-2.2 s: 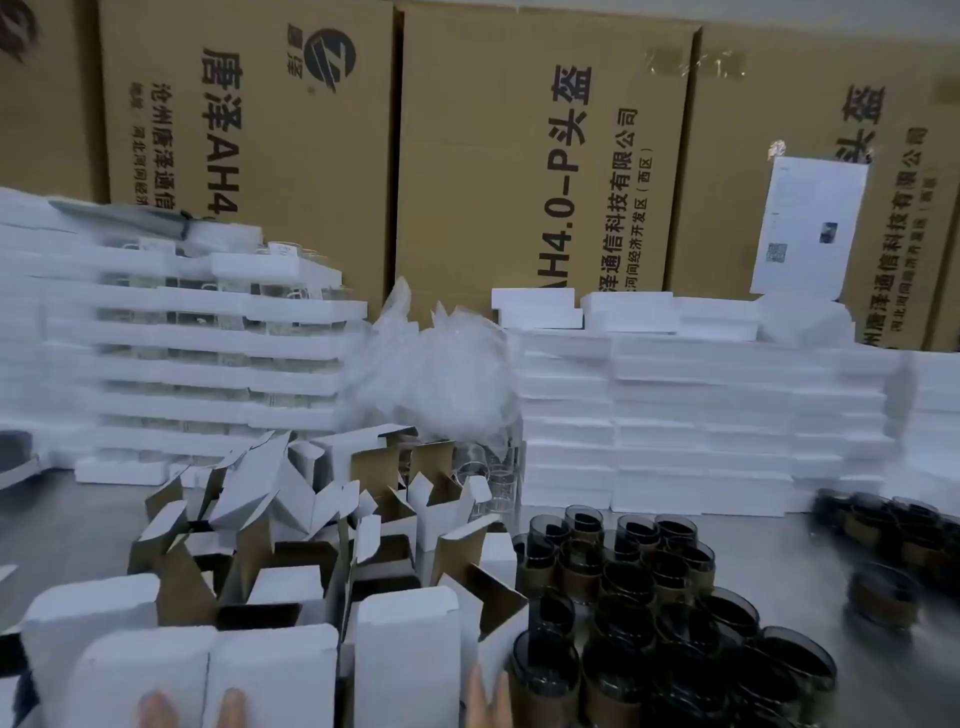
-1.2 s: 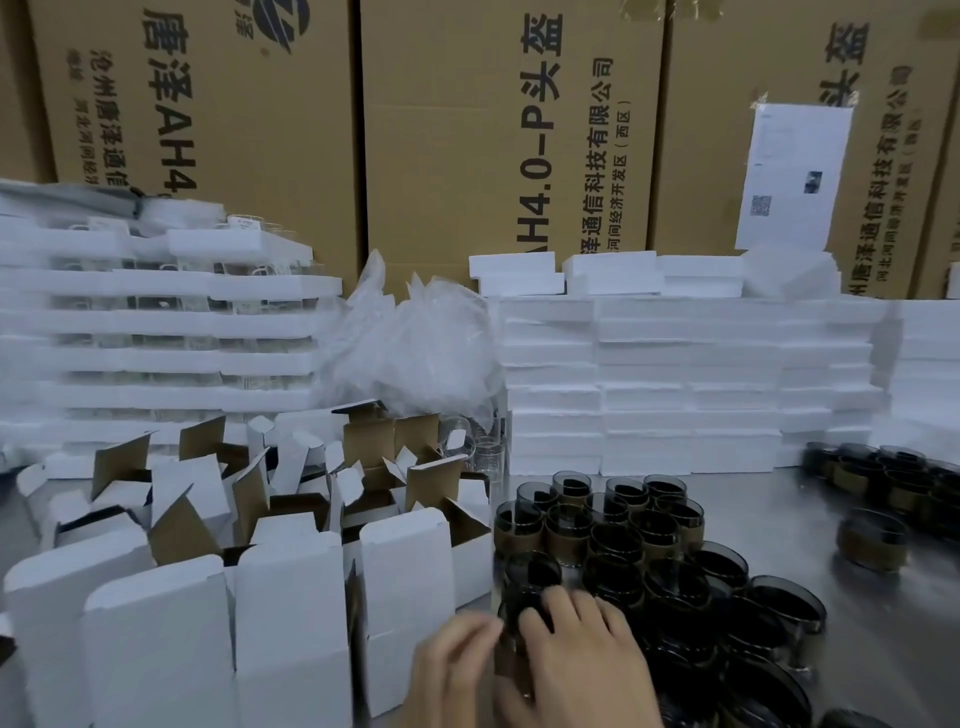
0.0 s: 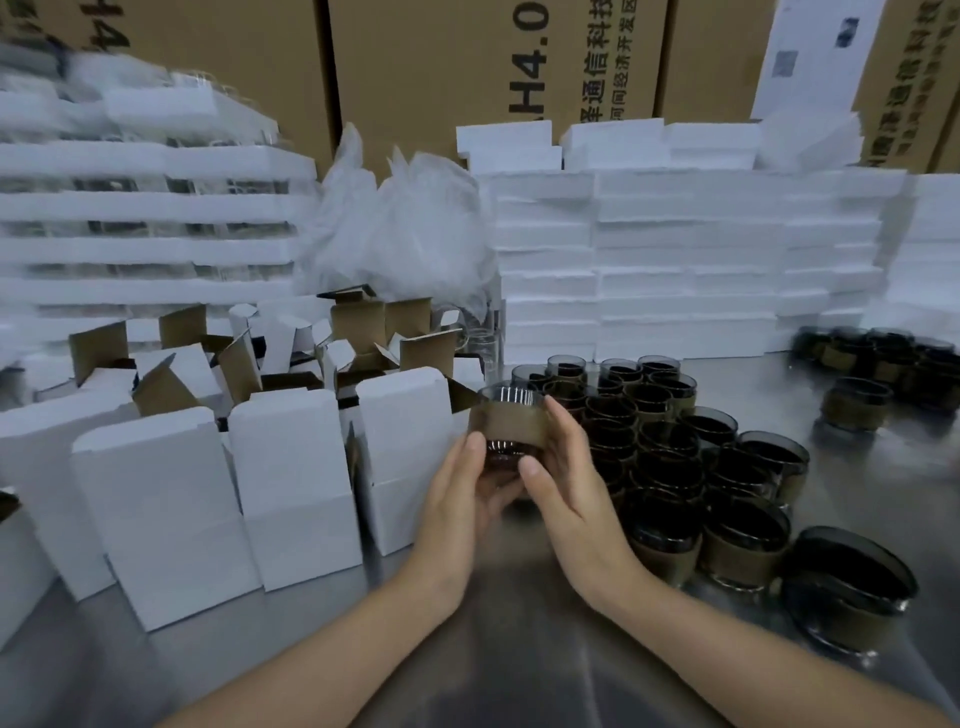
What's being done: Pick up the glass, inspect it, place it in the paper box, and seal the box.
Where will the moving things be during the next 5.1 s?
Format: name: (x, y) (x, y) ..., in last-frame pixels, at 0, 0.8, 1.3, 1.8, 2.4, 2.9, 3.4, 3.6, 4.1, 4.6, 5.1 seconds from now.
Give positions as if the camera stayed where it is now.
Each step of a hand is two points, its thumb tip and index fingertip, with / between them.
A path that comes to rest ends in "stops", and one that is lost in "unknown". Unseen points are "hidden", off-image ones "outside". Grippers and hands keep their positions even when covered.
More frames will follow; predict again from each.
smoked glass with brown sleeve: (510, 425) (512, 446) (523, 453) (505, 487) (517, 461) (531, 449) (530, 445) (517, 471) (519, 474) (503, 476) (505, 483)
left hand: (491, 431)/(513, 423) (517, 446)/(508, 413) (501, 437)/(506, 416) (520, 455)/(494, 439) (549, 492)/(516, 418) (505, 458)/(511, 408) (549, 468)/(514, 386) (556, 487)/(528, 416) (518, 445)/(533, 430) (548, 471)/(526, 437) (489, 432)/(520, 440)
right hand: (521, 455)/(540, 394) (511, 481)/(513, 420) (504, 506)/(520, 422) (503, 510)/(503, 434) (517, 504)/(523, 428) (509, 506)/(535, 424) (554, 425)/(504, 431) (548, 429)/(479, 487) (541, 434)/(491, 494) (527, 444)/(488, 502) (527, 447)/(484, 506)

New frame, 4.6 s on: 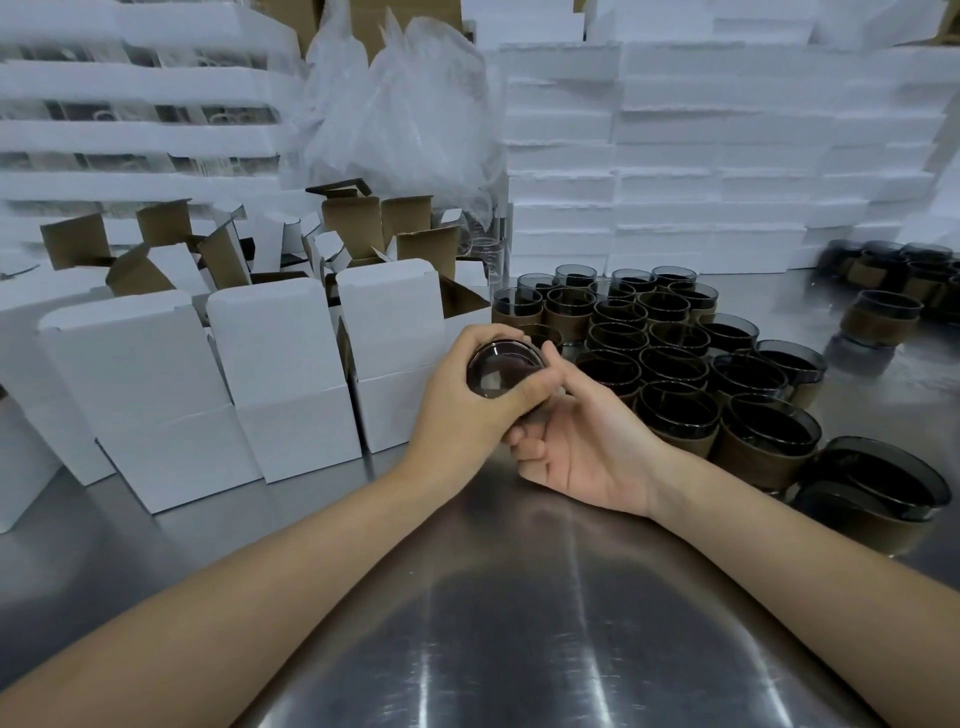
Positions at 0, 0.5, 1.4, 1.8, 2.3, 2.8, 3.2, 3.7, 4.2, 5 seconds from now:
smoked glass with brown sleeve: (506, 374) (507, 381) (514, 361) (535, 336) (531, 335) (533, 328) (531, 345) (519, 342) (507, 349) (505, 358)
left hand: (554, 368)/(532, 336) (492, 329)/(525, 339) (496, 334)/(522, 316) (498, 332)/(505, 299) (524, 344)/(505, 300) (479, 341)/(522, 331) (546, 356)/(534, 335) (474, 346)/(513, 331) (536, 336)/(505, 323) (529, 361)/(529, 346)
right hand: (533, 342)/(490, 399) (533, 344)/(485, 404) (536, 345)/(485, 388) (519, 384)/(557, 319) (520, 385)/(551, 309) (524, 377)/(569, 292) (533, 384)/(554, 294) (514, 388)/(539, 293) (546, 377)/(543, 290) (539, 394)/(540, 315)

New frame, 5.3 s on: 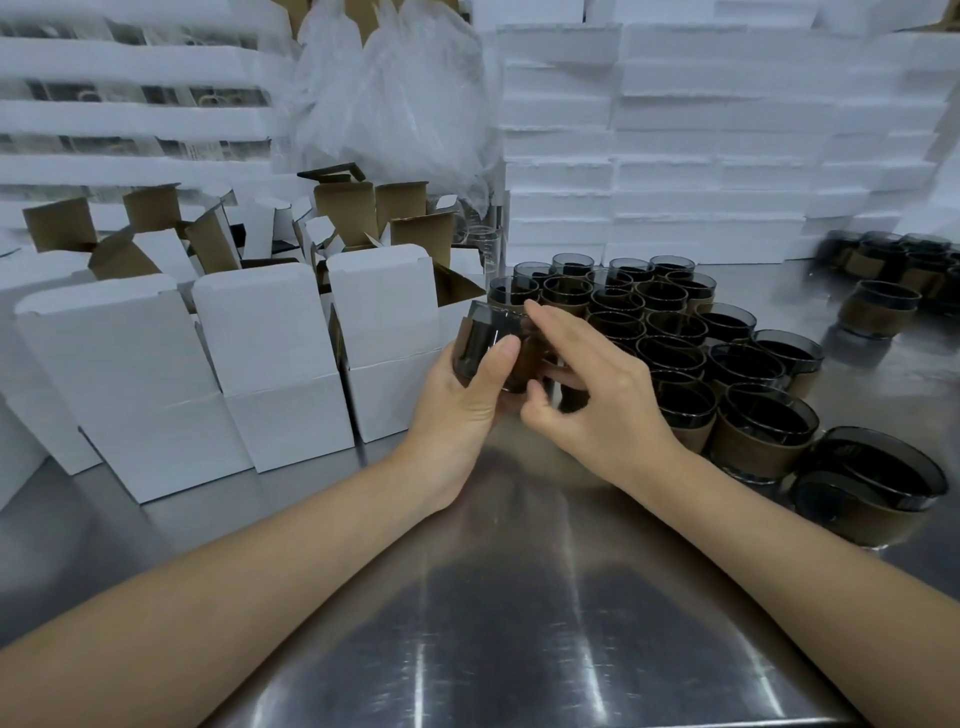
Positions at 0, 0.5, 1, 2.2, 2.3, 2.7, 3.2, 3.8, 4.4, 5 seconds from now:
smoked glass with brown sleeve: (498, 347) (527, 335) (505, 329) (552, 297) (544, 301) (547, 311) (521, 328) (493, 363) (468, 375) hidden
small white paper box: (384, 350) (384, 350) (384, 350) (492, 411) (475, 412) (481, 413) (480, 416) (482, 406) (470, 397) (475, 394)
left hand: (519, 339)/(519, 333) (488, 316)/(531, 330) (460, 310)/(554, 329) (416, 295)/(449, 243) (419, 279)/(428, 216) (447, 277)/(435, 274) (443, 285)/(457, 296) (439, 332)/(445, 283) (452, 337)/(423, 269) (432, 314)/(473, 327)
right hand: (532, 379)/(532, 297) (524, 378)/(540, 276) (507, 383)/(534, 284) (571, 303)/(574, 297) (556, 312)/(572, 303) (558, 338)/(566, 310) (516, 363)/(544, 322) (505, 391)/(508, 388) (498, 383)/(523, 297) (504, 387)/(489, 352)

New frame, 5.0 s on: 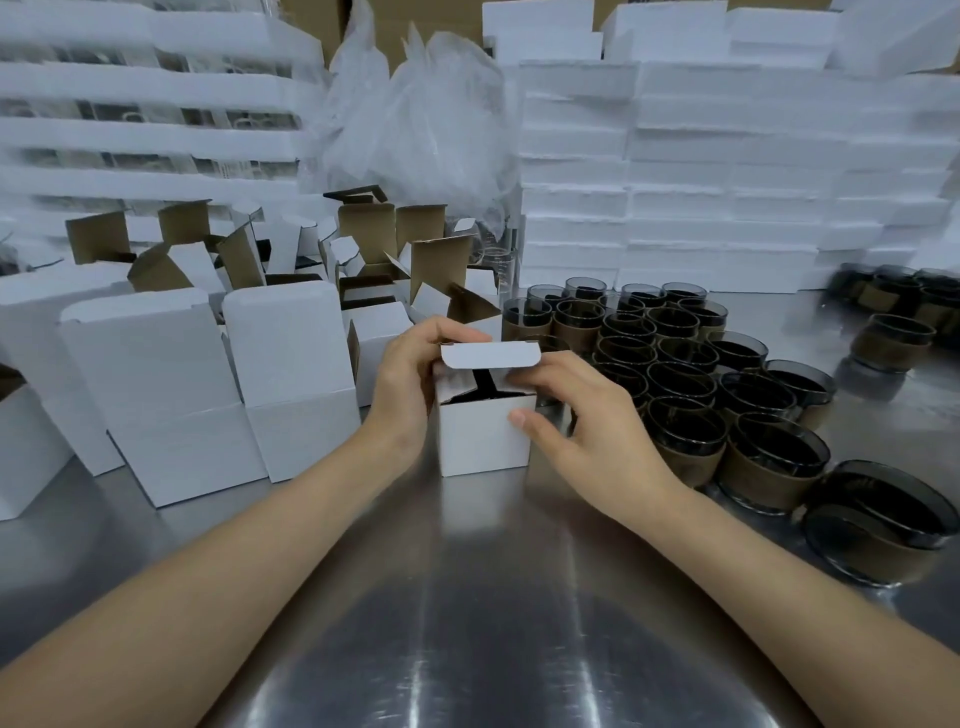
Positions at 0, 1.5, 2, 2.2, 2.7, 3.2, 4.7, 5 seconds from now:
small white paper box: (486, 413) (492, 414) (477, 411) (480, 398) (566, 221) (514, 277) (524, 272) (524, 272)
smoked glass with brown sleeve: hidden hidden (535, 355) (535, 355) (535, 355) (535, 355) (535, 355) (495, 361)
left hand: (448, 335)/(487, 348) (475, 386)/(497, 326) (428, 350)/(461, 340) (434, 316)/(473, 316) (513, 358)/(545, 362) (514, 365)/(543, 367) (479, 386)/(479, 334) (512, 395)/(492, 322)
right hand: (515, 408)/(502, 373) (498, 423)/(518, 399) (475, 482)/(475, 382) (503, 452)/(484, 362) (563, 261)/(576, 181) (539, 278)/(526, 246) (513, 381)/(520, 346) (509, 363)/(504, 363)

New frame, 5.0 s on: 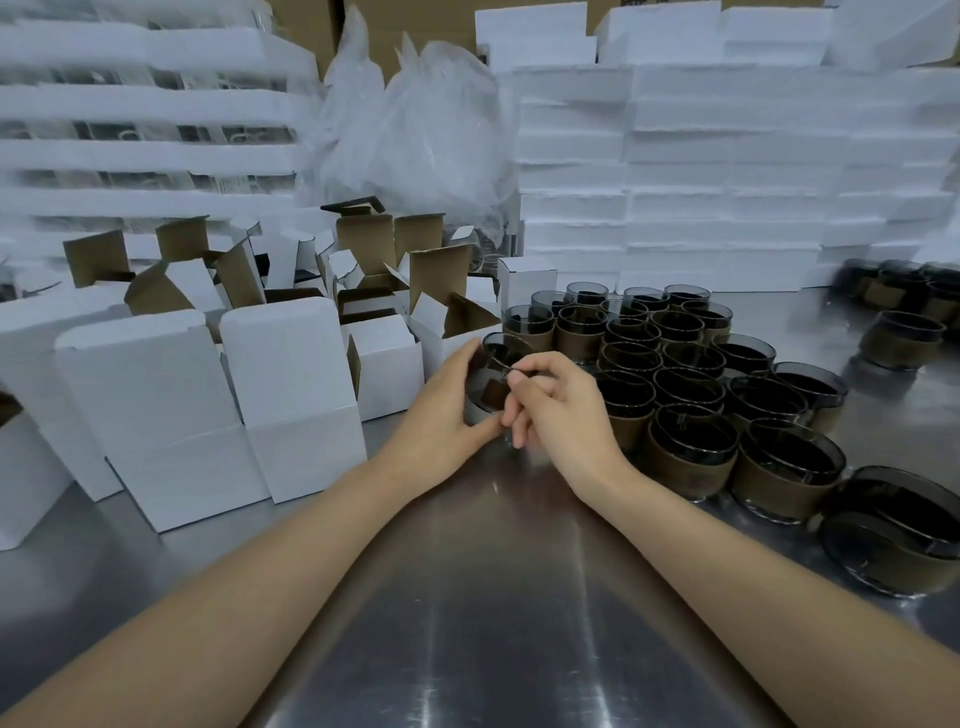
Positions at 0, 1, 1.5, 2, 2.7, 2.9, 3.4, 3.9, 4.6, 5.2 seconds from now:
smoked glass with brown sleeve: (499, 374) (504, 360) (497, 353) (486, 351) (488, 351) (488, 347) (491, 347) (498, 348) (487, 359) (491, 370)
left hand: (517, 407)/(495, 332) (474, 348)/(519, 347) (465, 344)/(524, 370) (458, 359)/(511, 367) (485, 353)/(499, 351) (464, 345)/(480, 344) (508, 361)/(494, 354) (508, 364)/(502, 350) (481, 418)/(478, 325) (494, 427)/(488, 326)
right hand: (514, 374)/(508, 374) (472, 397)/(499, 345) (481, 397)/(529, 328) (481, 395)/(514, 317) (487, 375)/(513, 344) (503, 369)/(507, 348) (524, 361)/(492, 354) (536, 346)/(478, 355) (521, 350)/(487, 347) (516, 376)/(511, 347)

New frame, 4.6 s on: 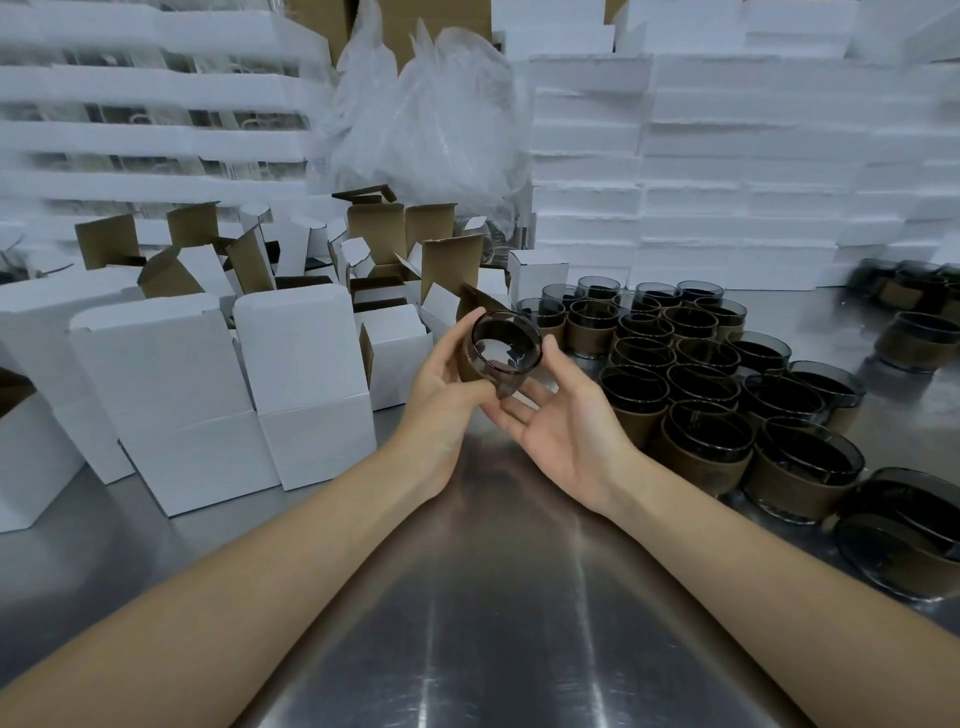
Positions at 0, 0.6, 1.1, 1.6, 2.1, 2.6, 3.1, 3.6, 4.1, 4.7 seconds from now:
smoked glass with brown sleeve: (501, 350) (505, 361) (486, 332) (494, 351) (476, 343) (526, 324) (527, 339) (514, 296) (527, 309) (520, 290)
small white paper box: (451, 306) (451, 306) (451, 306) (451, 306) (451, 306) (451, 306) (480, 324) (519, 366) (531, 377) (525, 380)
left hand: (492, 409)/(491, 316) (505, 419)/(501, 317) (497, 339)/(494, 327) (449, 313)/(536, 360) (437, 318)/(525, 361) (493, 358)/(503, 357) (476, 353)/(472, 323) (497, 350)/(485, 343) (513, 359)/(504, 349) (516, 361)/(511, 344)
right hand: (534, 342)/(500, 339) (530, 367)/(524, 339) (520, 369)/(516, 337) (517, 347)/(488, 342) (517, 355)/(499, 330) (549, 309)/(537, 296) (554, 302)/(557, 283) (557, 288)/(556, 264) (553, 297)/(537, 278) (557, 296)/(564, 271)

